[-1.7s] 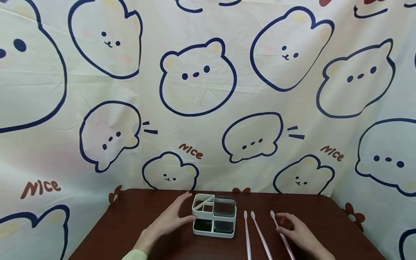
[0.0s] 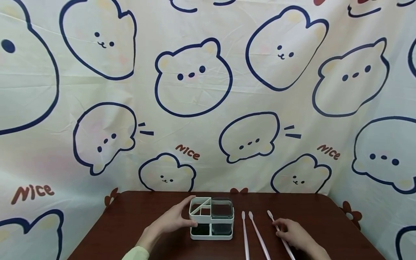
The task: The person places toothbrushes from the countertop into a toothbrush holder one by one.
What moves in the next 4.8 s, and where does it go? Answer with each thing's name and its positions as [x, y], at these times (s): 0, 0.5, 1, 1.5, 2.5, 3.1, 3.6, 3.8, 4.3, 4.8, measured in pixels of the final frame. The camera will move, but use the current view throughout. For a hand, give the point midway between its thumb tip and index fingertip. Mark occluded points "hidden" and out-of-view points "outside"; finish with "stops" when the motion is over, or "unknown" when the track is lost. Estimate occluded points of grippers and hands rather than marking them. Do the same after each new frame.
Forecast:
pink toothbrush: [283, 239] [283, 235] [276, 224] [268, 213] [240, 189] [225, 185] [214, 187] [210, 190] [208, 203] [208, 209]
right hand: [269, 230] [270, 228] [266, 216] [259, 205] [233, 185] [217, 181] [206, 184] [203, 188] [201, 199] [201, 205]

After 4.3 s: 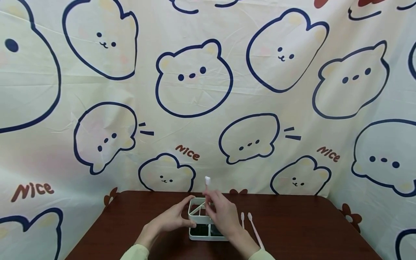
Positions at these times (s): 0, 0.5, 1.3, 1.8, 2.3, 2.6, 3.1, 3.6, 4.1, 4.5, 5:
right hand: [200, 199] [200, 205] [201, 208] [211, 209] [227, 211] [231, 214] [239, 220] [245, 227] [250, 230] stops

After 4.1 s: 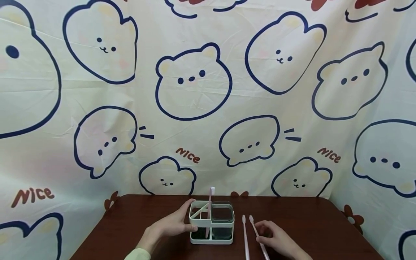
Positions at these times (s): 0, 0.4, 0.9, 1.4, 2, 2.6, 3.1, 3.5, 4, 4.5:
pink toothbrush: [261, 243] [261, 244] [261, 243] [261, 242] [259, 232] [255, 213] [242, 203] [226, 196] [215, 196] [211, 210]
right hand: [251, 233] [250, 234] [249, 234] [249, 234] [248, 223] [246, 205] [234, 197] [220, 191] [210, 191] [206, 204]

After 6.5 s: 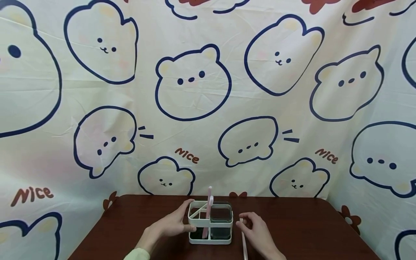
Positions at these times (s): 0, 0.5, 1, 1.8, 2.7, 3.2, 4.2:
pink toothbrush: [244, 244] [244, 244] [245, 244] [246, 242] [246, 215] [241, 203] [223, 192]
right hand: [233, 219] [238, 229] [237, 239] [237, 241] [239, 213] [236, 202] [216, 195]

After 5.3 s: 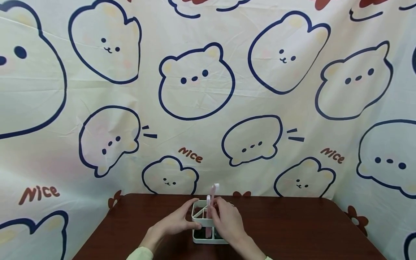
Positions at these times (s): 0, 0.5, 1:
pink toothbrush: [211, 207] [212, 214] [211, 216]

